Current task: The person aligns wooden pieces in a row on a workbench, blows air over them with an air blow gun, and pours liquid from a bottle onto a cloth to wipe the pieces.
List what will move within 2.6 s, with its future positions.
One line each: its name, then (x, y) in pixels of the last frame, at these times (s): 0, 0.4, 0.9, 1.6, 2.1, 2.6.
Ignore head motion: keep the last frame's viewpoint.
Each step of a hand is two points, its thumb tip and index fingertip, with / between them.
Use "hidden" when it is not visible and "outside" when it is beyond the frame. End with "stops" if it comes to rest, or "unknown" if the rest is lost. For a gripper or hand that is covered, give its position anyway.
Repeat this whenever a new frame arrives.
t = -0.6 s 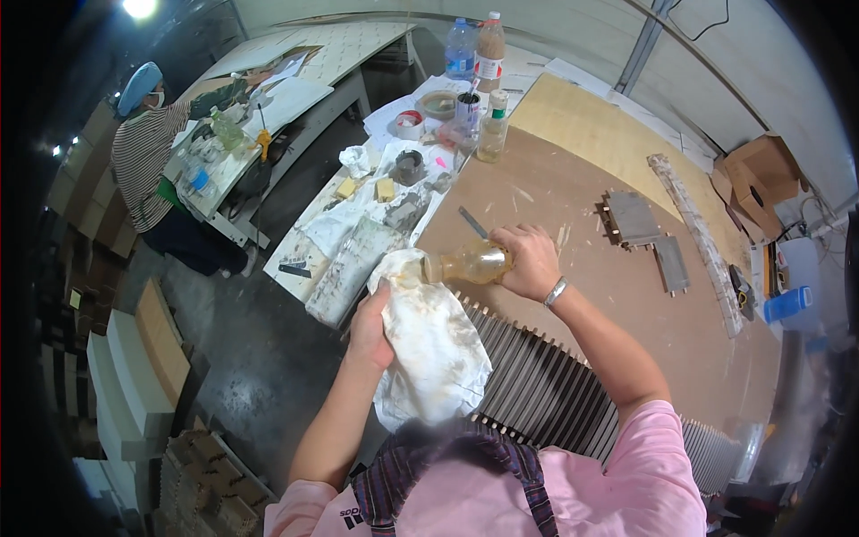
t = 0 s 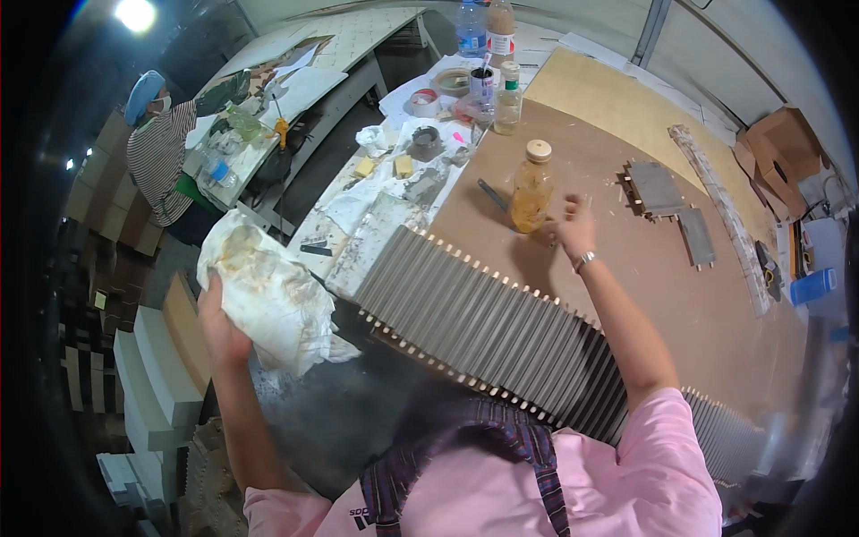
stained white cloth: (270, 293) (341, 242) (355, 265) (351, 280) (359, 282) (385, 292)
left hand: (211, 268)/(233, 250) (382, 280)/(400, 257) (371, 316)/(390, 293) (399, 303)/(404, 285) (418, 310)/(423, 280) (403, 320)/(426, 299)
right hand: (545, 224)/(562, 200) (418, 230)/(415, 203) (424, 230)/(413, 224) (449, 213)/(437, 210) (433, 246)/(424, 230) (431, 243)/(423, 232)

